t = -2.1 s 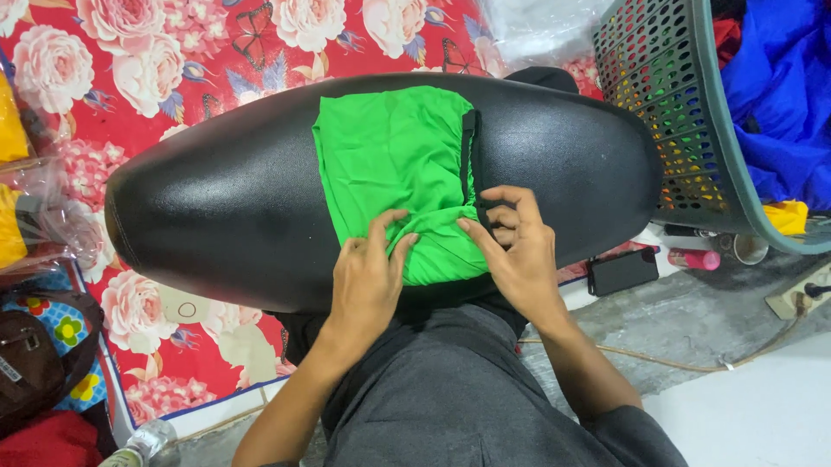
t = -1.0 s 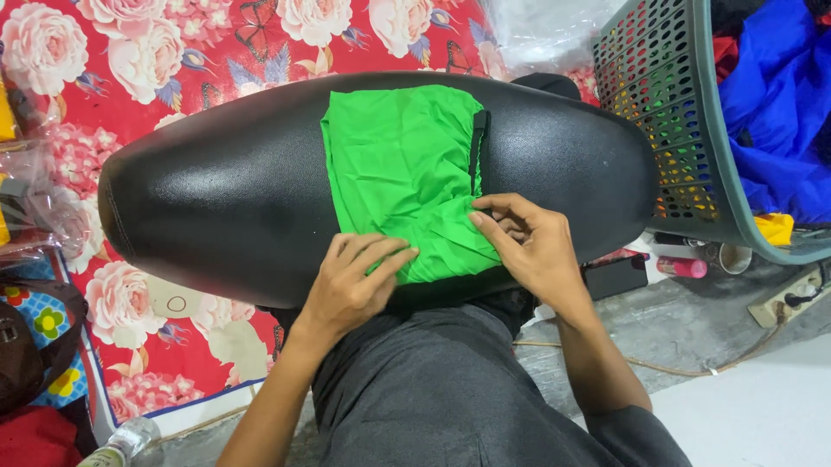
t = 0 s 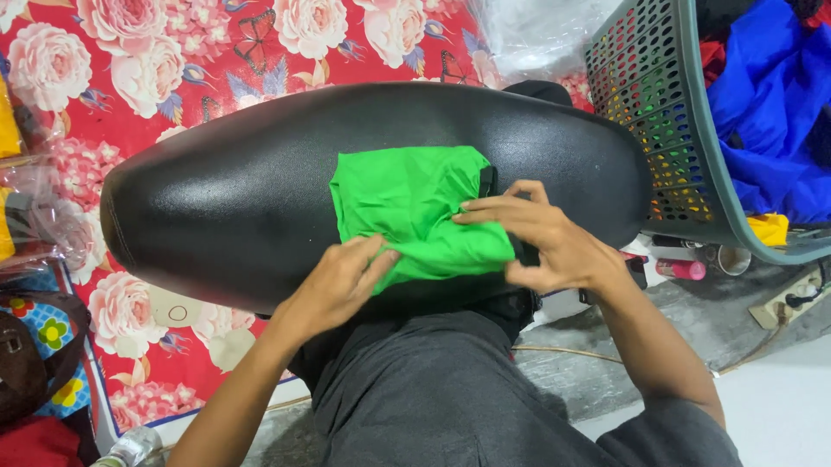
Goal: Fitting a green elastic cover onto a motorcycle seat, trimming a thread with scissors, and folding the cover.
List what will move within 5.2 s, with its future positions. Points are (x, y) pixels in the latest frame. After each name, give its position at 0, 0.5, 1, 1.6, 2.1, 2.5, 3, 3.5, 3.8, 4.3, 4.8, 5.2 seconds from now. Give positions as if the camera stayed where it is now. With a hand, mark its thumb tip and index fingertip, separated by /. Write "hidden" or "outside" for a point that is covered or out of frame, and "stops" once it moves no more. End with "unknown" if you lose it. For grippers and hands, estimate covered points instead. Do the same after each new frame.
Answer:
green fabric seat cover: (418, 214) (419, 201) (414, 202) (417, 200) (409, 203) (410, 202) (408, 199) (407, 200) (409, 200) (403, 202) (401, 206) (393, 198)
left hand: (389, 254)/(384, 266) (383, 198)/(377, 190) (377, 191)/(374, 201) (382, 179)/(366, 181) (324, 165)/(331, 141) (340, 182)/(352, 148) (341, 164)/(347, 135) (339, 159)/(347, 124) (330, 164)/(345, 134) (340, 168)/(345, 148) (339, 160)/(350, 146) (324, 130)/(332, 114)
right hand: (503, 257)/(488, 245) (483, 182)/(492, 207) (486, 178)/(480, 151) (482, 170)/(481, 151) (476, 160)/(475, 166) (479, 162)/(475, 165) (477, 161)/(474, 164) (477, 161)/(475, 165) (478, 161)/(477, 164) (474, 162)/(476, 161) (473, 165)/(474, 166) (471, 165)/(473, 167)

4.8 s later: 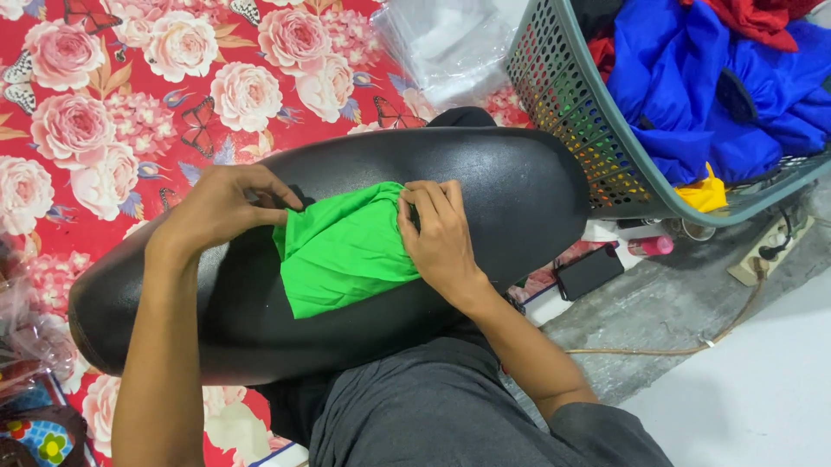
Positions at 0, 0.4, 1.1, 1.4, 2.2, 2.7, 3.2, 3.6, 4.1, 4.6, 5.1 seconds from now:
green fabric seat cover: (347, 249) (339, 243) (346, 238) (348, 240) (348, 239) (341, 243) (347, 241) (347, 240) (355, 233) stops
left hand: (283, 219)/(291, 203) (264, 194)/(270, 178) (277, 203)/(282, 195) (285, 214)/(280, 205) (287, 232)/(282, 207) (275, 203)/(275, 194) (276, 204)/(279, 187) (323, 256)/(306, 243) (302, 235)/(302, 201) (407, 242)/(413, 194) (408, 249)/(413, 197)
right hand: (399, 198)/(399, 199) (398, 199)/(400, 200) (398, 195)/(397, 200) (398, 196)/(397, 200) (397, 197)/(396, 203) (398, 200)/(396, 204) (402, 193)/(402, 200) (403, 190)/(403, 199) (412, 190)/(407, 191) (413, 191)/(415, 193) (418, 205)/(423, 175)

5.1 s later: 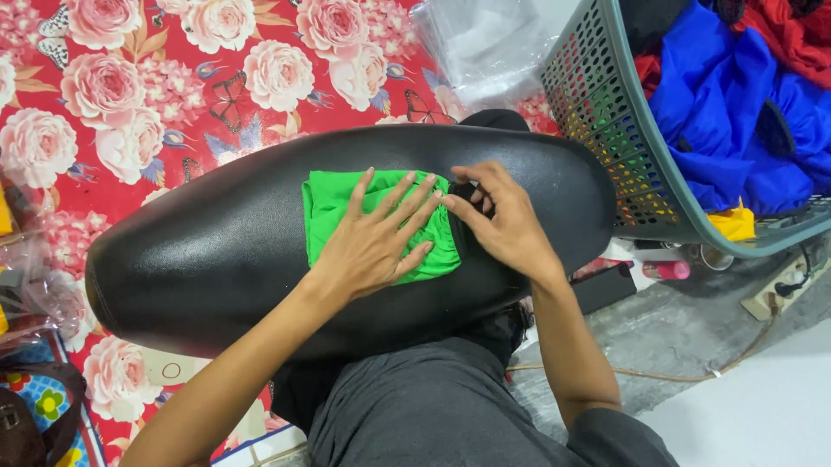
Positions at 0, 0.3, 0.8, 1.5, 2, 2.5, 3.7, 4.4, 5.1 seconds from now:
green fabric seat cover: (378, 226) (381, 224) (386, 238) (403, 178) (411, 203) (413, 200) (373, 178) (432, 196) (410, 238)
left hand: (430, 242)/(441, 191) (431, 243)/(435, 182) (360, 232)/(341, 202) (333, 165)/(337, 184) (330, 226)/(351, 216) (438, 273)/(447, 255) (418, 233)/(404, 213) (464, 260)/(457, 236) (348, 192)/(349, 191)
right hand: (446, 200)/(454, 170) (445, 202)/(447, 173) (451, 223)/(448, 196) (460, 229)/(471, 201) (439, 267)/(436, 267) (453, 280)/(453, 265) (453, 263)/(481, 251) (479, 232)/(470, 206) (464, 248)/(471, 222)

